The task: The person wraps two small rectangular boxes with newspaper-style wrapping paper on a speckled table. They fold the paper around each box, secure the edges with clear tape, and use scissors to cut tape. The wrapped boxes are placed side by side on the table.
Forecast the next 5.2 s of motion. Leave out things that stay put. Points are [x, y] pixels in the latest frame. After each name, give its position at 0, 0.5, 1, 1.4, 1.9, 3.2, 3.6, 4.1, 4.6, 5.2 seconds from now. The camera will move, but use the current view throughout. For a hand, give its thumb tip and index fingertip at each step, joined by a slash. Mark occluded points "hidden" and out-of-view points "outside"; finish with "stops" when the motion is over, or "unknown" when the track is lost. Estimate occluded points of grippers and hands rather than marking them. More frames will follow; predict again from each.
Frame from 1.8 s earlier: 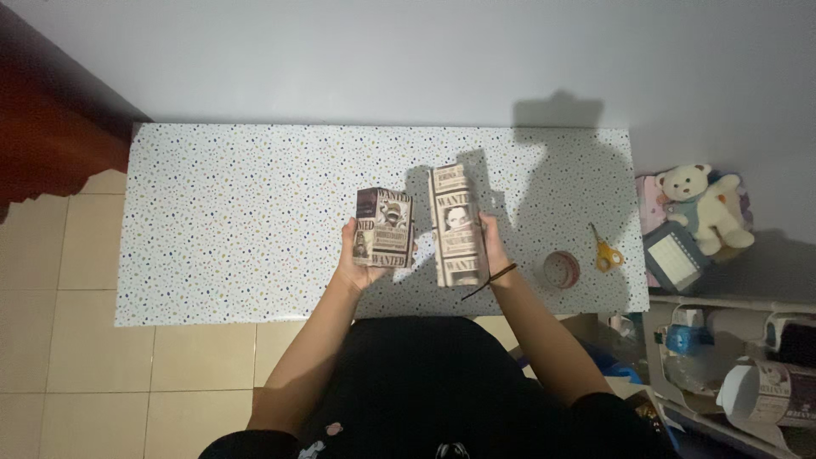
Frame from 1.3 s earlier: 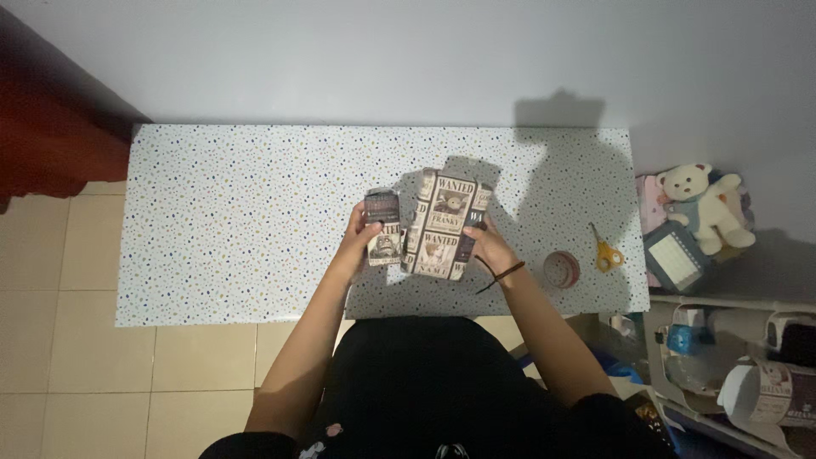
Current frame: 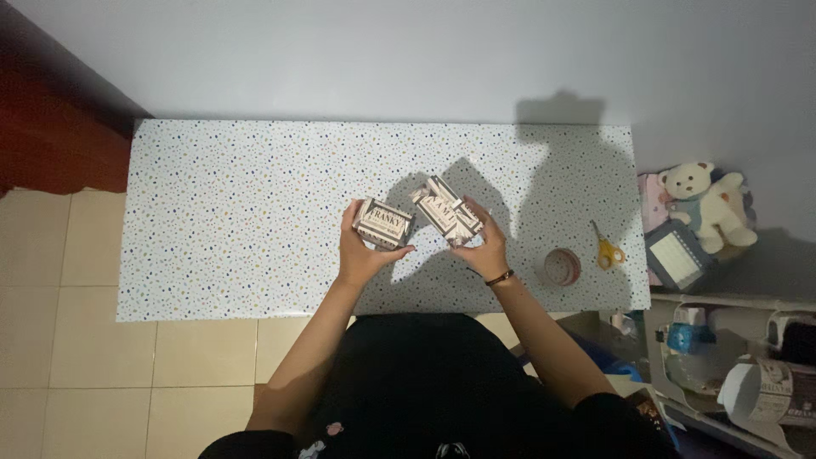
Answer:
large box wrapped in wanted-poster paper: [446, 210] [449, 207] [455, 212] [448, 208] [443, 208] [441, 237] [449, 234] [451, 230] [454, 217] [460, 206]
left hand: [410, 251]/[360, 199] [401, 242]/[337, 194] [397, 239]/[338, 192] [414, 253]/[351, 193] [415, 249]/[359, 199] [372, 213]/[392, 215] [370, 212]/[395, 211] [364, 214]/[391, 211] [366, 218]/[361, 203] [383, 234]/[375, 207]
right hand: [448, 243]/[468, 203] [451, 234]/[468, 207] [468, 220]/[484, 195] [453, 233]/[473, 206] [447, 240]/[469, 208] [465, 218]/[477, 203] [475, 211]/[448, 213] [480, 208]/[453, 211] [483, 207]/[467, 211] [472, 216]/[476, 202]

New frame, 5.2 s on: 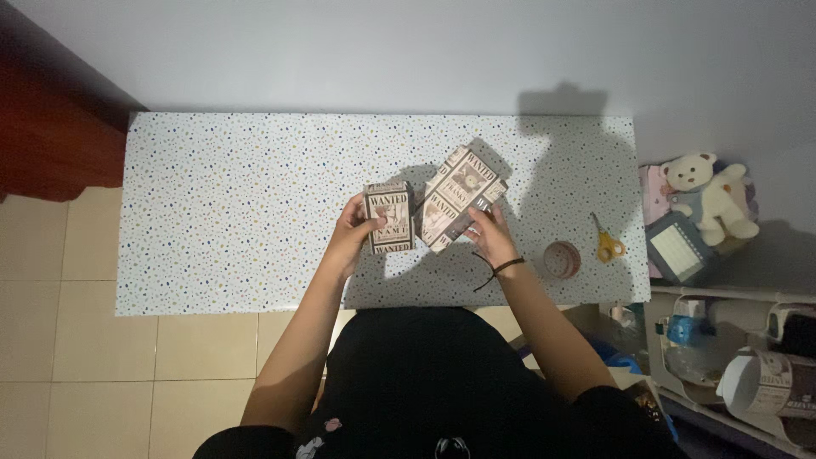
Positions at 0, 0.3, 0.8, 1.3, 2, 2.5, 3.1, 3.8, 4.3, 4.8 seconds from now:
large box wrapped in wanted-poster paper: [460, 199] [456, 207] [450, 213] [449, 216] [461, 217] [467, 217] [470, 218] [448, 218] [450, 219] [443, 220]
left hand: [382, 222]/[376, 195] [379, 213]/[378, 198] [382, 222]/[374, 196] [370, 212]/[389, 213] [372, 204]/[417, 217] [364, 207]/[401, 209] [363, 215]/[410, 205] [337, 203]/[390, 204] [357, 211]/[383, 211] [390, 225]/[367, 213]
right hand: [472, 209]/[476, 196] [468, 213]/[476, 192] [467, 213]/[473, 191] [478, 205]/[452, 208] [467, 211]/[440, 212] [472, 207]/[446, 197] [476, 204]/[446, 200] [473, 213]/[444, 216] [459, 223]/[474, 208] [454, 223]/[469, 207]

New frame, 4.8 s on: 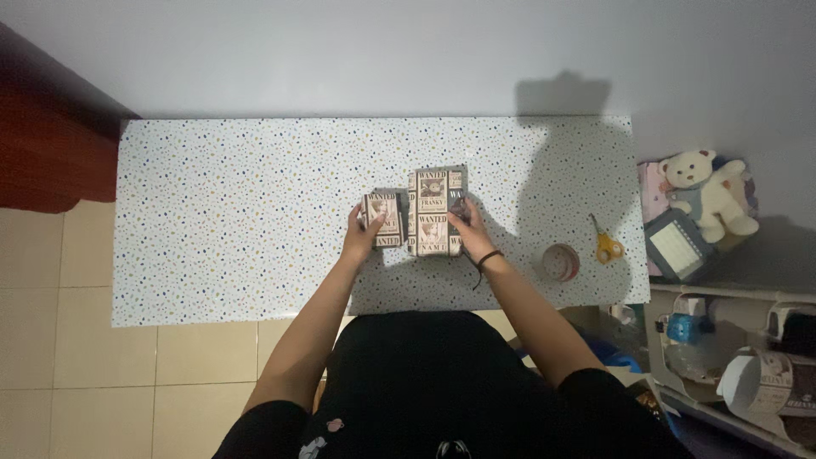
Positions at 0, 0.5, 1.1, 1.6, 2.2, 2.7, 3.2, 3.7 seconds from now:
small box wrapped in wanted-poster paper: [384, 218] [382, 215] [367, 182] [363, 161] stops
large box wrapped in wanted-poster paper: [436, 212] [432, 211] [425, 191] [427, 175] [418, 160] stops
left hand: [383, 215]/[360, 202] [386, 218]/[358, 204] [374, 230]/[360, 206] [380, 233]/[376, 214] [384, 236]/[379, 220] [382, 237]/[374, 208] [389, 240]/[384, 211] [394, 239]/[385, 202]
right hand: [448, 213]/[464, 198] [443, 217]/[466, 197] [442, 218]/[471, 195] [433, 228]/[450, 196] [427, 240]/[436, 212] [421, 244]/[432, 212] [413, 251]/[427, 215] [414, 262]/[430, 219]

